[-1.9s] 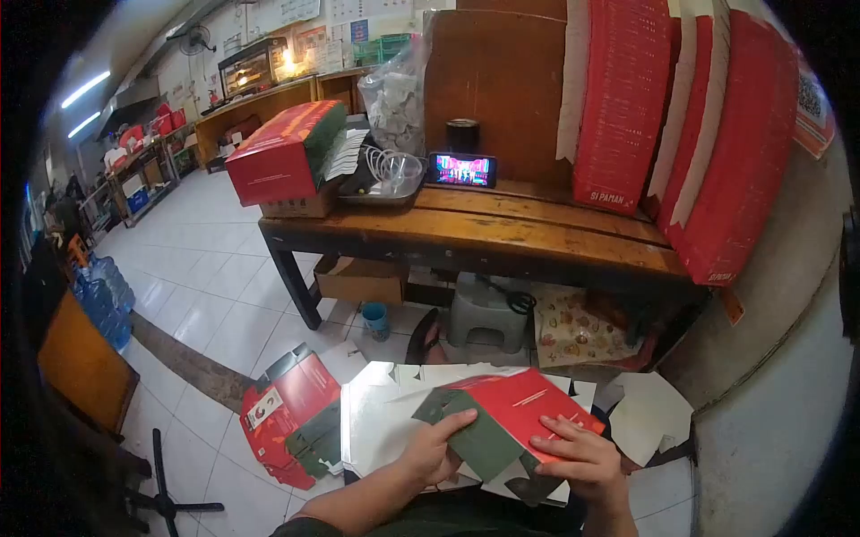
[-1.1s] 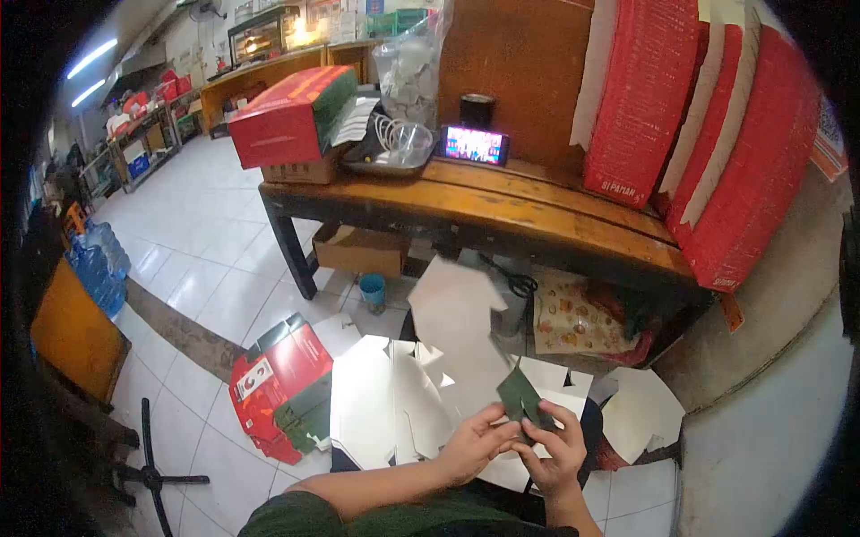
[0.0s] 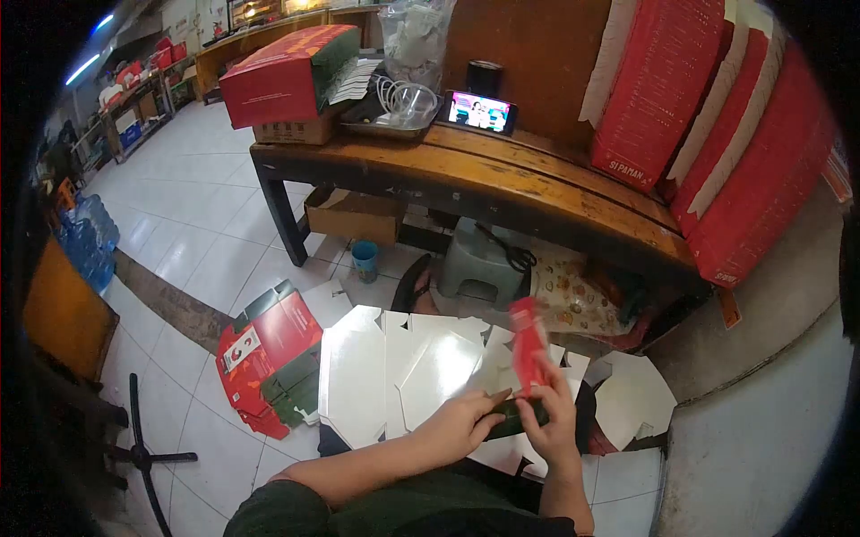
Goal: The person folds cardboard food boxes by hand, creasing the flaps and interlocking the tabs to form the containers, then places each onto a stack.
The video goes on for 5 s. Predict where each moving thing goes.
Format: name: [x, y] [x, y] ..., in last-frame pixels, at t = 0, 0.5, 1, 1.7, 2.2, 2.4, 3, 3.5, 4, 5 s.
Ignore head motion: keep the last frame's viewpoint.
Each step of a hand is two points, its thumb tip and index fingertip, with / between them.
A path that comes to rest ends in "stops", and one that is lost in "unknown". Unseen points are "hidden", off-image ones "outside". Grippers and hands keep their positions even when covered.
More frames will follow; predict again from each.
red and green cardboard food box: [519, 373] [545, 384] [484, 364] [491, 374] [482, 348] [498, 370] [489, 377] [473, 355] [357, 269] [535, 341]
stack of folded food boxes: [629, 400] [629, 400] [629, 400] [629, 400] [629, 400] [629, 400] [629, 400] [631, 401] [668, 350] [463, 385]
left hand: [501, 418]/[511, 392] [482, 421]/[486, 408] [483, 393]/[481, 342] [495, 392]/[512, 372] [480, 411]/[495, 394] [477, 405]/[488, 377] [490, 419]/[502, 384] [440, 390]/[444, 379] [319, 366]/[316, 327] [441, 422]/[442, 370]
right hand: [516, 405]/[524, 394] [591, 378]/[592, 344] [504, 429]/[511, 406] [517, 424]/[527, 405] [522, 399]/[541, 365] [537, 400]/[550, 381] [524, 408]/[530, 381] [601, 448]/[610, 440] [641, 415]/[656, 416] [544, 429]/[564, 425]

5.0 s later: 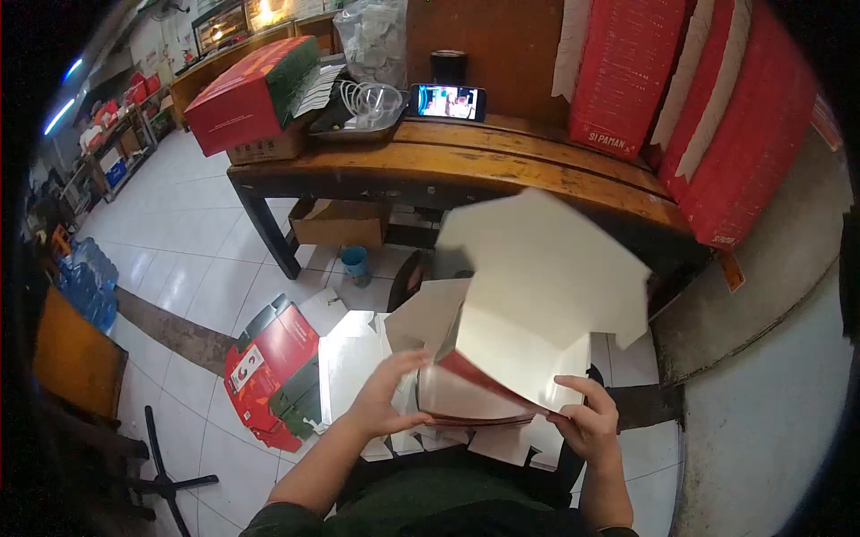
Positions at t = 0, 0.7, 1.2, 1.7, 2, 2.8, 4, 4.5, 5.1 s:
red and green cardboard food box: [524, 329] [485, 368] [482, 374] [480, 370] [553, 344] hidden hidden hidden hidden
stack of folded food boxes: [450, 383] [486, 394] [487, 386] [488, 382] [557, 355] [648, 378] [655, 377] stops
red and green cardboard food box: hidden hidden hidden hidden hidden [502, 384] [512, 372] [442, 367] [463, 340]
left hand: [437, 421]/[431, 369] [419, 425]/[417, 412] [420, 381]/[421, 358] [419, 360]/[419, 360] [446, 394]/[443, 382] [491, 436]/[498, 427] [484, 468]/[492, 420] [473, 380]/[474, 353] [498, 407]/[515, 391]
right hand: [543, 419]/[563, 414] [532, 431]/[532, 396] [531, 410]/[522, 374] [517, 418]/[522, 381] [575, 417]/[593, 410] [636, 402]/[654, 399] [589, 385]/[616, 350] [554, 392]/[556, 372] [518, 418]/[527, 404]

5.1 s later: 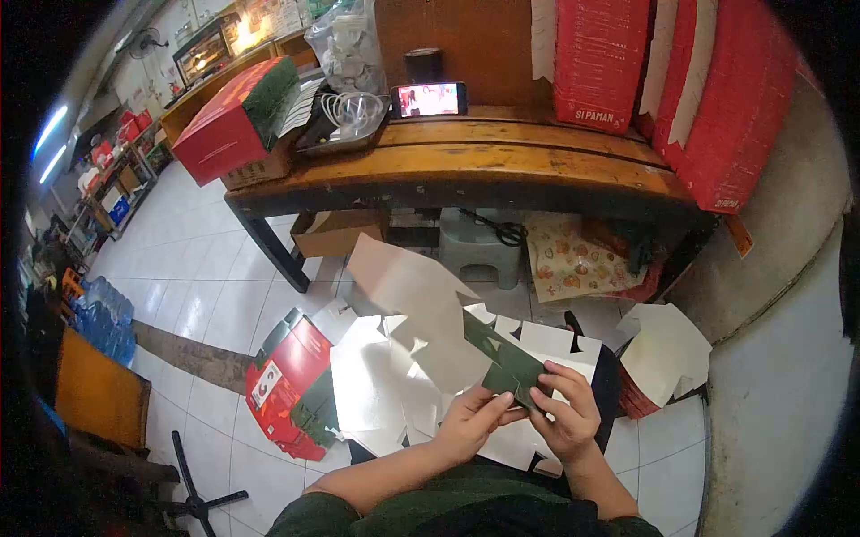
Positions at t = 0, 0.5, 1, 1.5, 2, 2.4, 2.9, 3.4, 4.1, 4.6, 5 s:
stack of folded food boxes: [661, 358] [661, 358] [661, 358] [661, 358] [661, 358] [661, 358] [661, 358] [661, 358] [660, 358] [678, 299] [493, 337]
red and green cardboard food box: [457, 336] [524, 367] [513, 345] [519, 378] [507, 398] [485, 378] [476, 333] [498, 370] [466, 347] [343, 287] [331, 293]
left hand: [502, 399]/[519, 382] [490, 406]/[497, 386] [493, 409]/[500, 388] [478, 397]/[479, 370] [466, 368]/[479, 342] [486, 388]/[498, 361] [493, 394]/[508, 380] [490, 408]/[498, 366] [439, 386]/[437, 372] [314, 367]/[317, 332] [326, 406]/[305, 372]
right hand: [526, 409]/[532, 394] [541, 374]/[544, 349] [521, 394]/[521, 384] [555, 366]/[559, 339] [558, 432]/[560, 378] [525, 425]/[528, 392] [535, 389]/[549, 352] [532, 375]/[543, 365] [643, 406]/[664, 385] [660, 366]/[674, 373] [537, 406]/[551, 388]

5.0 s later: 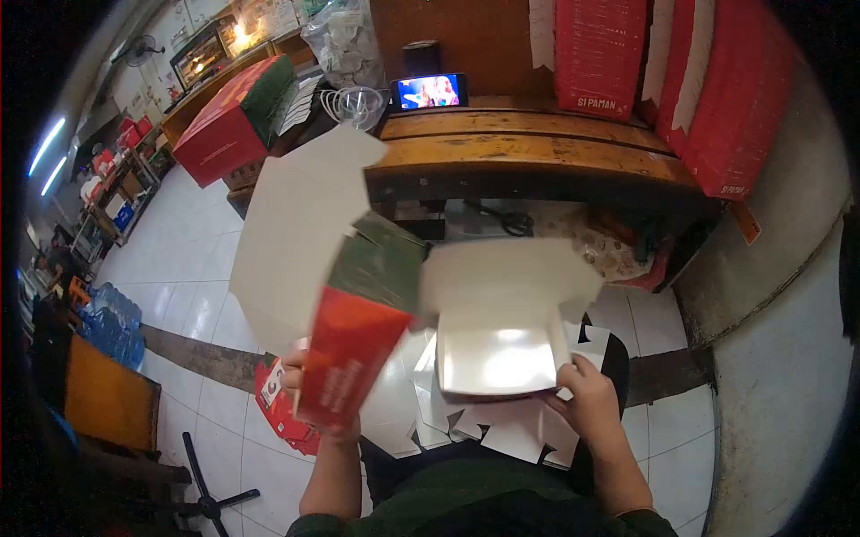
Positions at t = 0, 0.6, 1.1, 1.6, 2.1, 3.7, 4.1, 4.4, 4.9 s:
stack of folded food boxes: [500, 329] [490, 404] [485, 378] [487, 365] [490, 359] [672, 354] stops
red and green cardboard food box: [336, 289] [493, 334] [487, 339] [489, 357] [490, 350] hidden hidden hidden hidden
red and green cardboard food box: [517, 427] [517, 427] [517, 427] [517, 427] [517, 427] [445, 404] [462, 402] [342, 434] [416, 347]
left hand: [333, 403]/[312, 368] [446, 412]/[410, 341] [452, 420]/[435, 404] [422, 396]/[426, 370] [431, 358]/[432, 351] [511, 430]/[525, 415] [513, 458]/[531, 427] [452, 364]/[479, 352] [477, 381]/[488, 361]
right hand: [546, 398]/[560, 380] [552, 419]/[572, 406] [528, 401]/[548, 395] [554, 392]/[533, 350] [552, 386]/[536, 351] [639, 367]/[632, 359] [597, 358]/[620, 323] [540, 430]/[549, 420] [546, 408]/[534, 392]

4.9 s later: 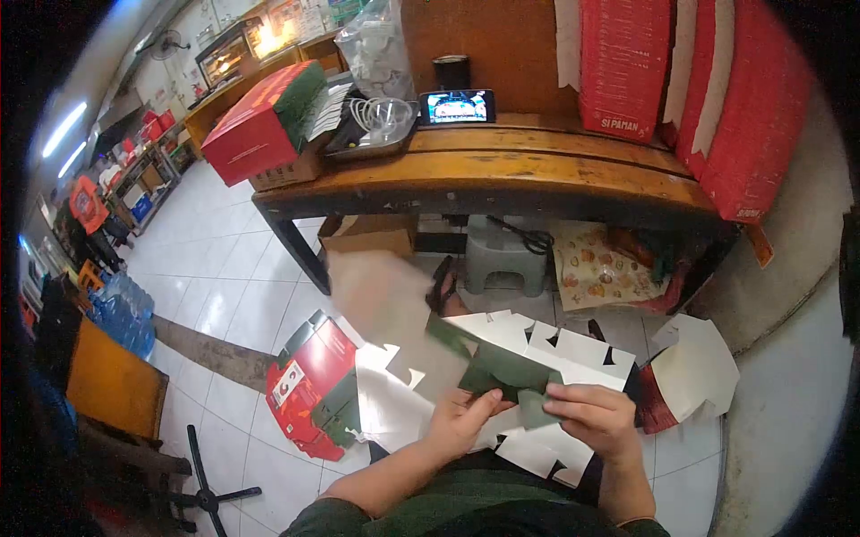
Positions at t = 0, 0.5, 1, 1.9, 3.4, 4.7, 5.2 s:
red and green cardboard food box: [464, 356] [481, 333] [542, 345] [547, 383] [492, 384] [508, 381] [475, 339]
left hand: [496, 393]/[507, 375] [527, 411]/[541, 395] [518, 406]/[521, 384] [500, 428]/[498, 426] [475, 377]/[487, 349] [508, 414]/[514, 373] [442, 386]/[441, 373]
right hand: [561, 422]/[551, 406] [542, 421]/[546, 408] [541, 396]/[542, 376] [599, 345]/[608, 325] [530, 420]/[529, 387] [530, 403]/[529, 384] [669, 440]/[692, 421]

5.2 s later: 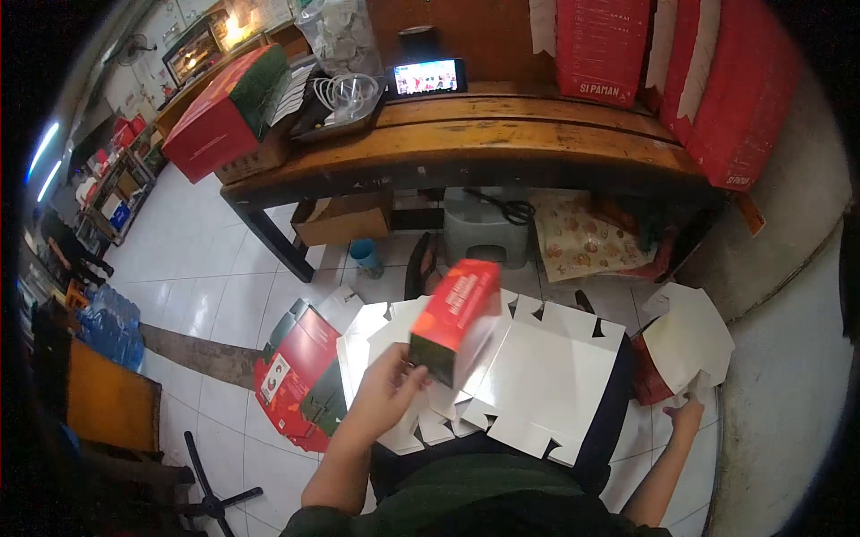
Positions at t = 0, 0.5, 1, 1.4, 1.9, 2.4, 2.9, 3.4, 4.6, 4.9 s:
stack of folded food boxes: [680, 346] [679, 345] [717, 295] [519, 337] [477, 390] [475, 372] [499, 358] [502, 356] [716, 291] [698, 328]
red and green cardboard food box: [454, 322] [354, 281] [270, 293] [335, 284] [488, 336] [479, 330] [495, 348] [497, 349] hidden hidden
left hand: [425, 373]/[424, 358] [338, 348]/[331, 329] [259, 394]/[262, 339] [360, 393]/[316, 389] [434, 426]/[403, 362] [460, 415]/[457, 407] [431, 413]/[433, 407] [427, 356]/[434, 350] [519, 447]/[536, 418] [516, 437]/[528, 422]
right hand: [665, 412]/[688, 392] [652, 390]/[678, 375] [688, 358]/[703, 368] [562, 402]/[587, 382] [563, 419]/[577, 401] [536, 399]/[553, 387] [579, 379]/[550, 335] [566, 374]/[552, 343] [697, 358]/[716, 360] [680, 371]/[695, 373]

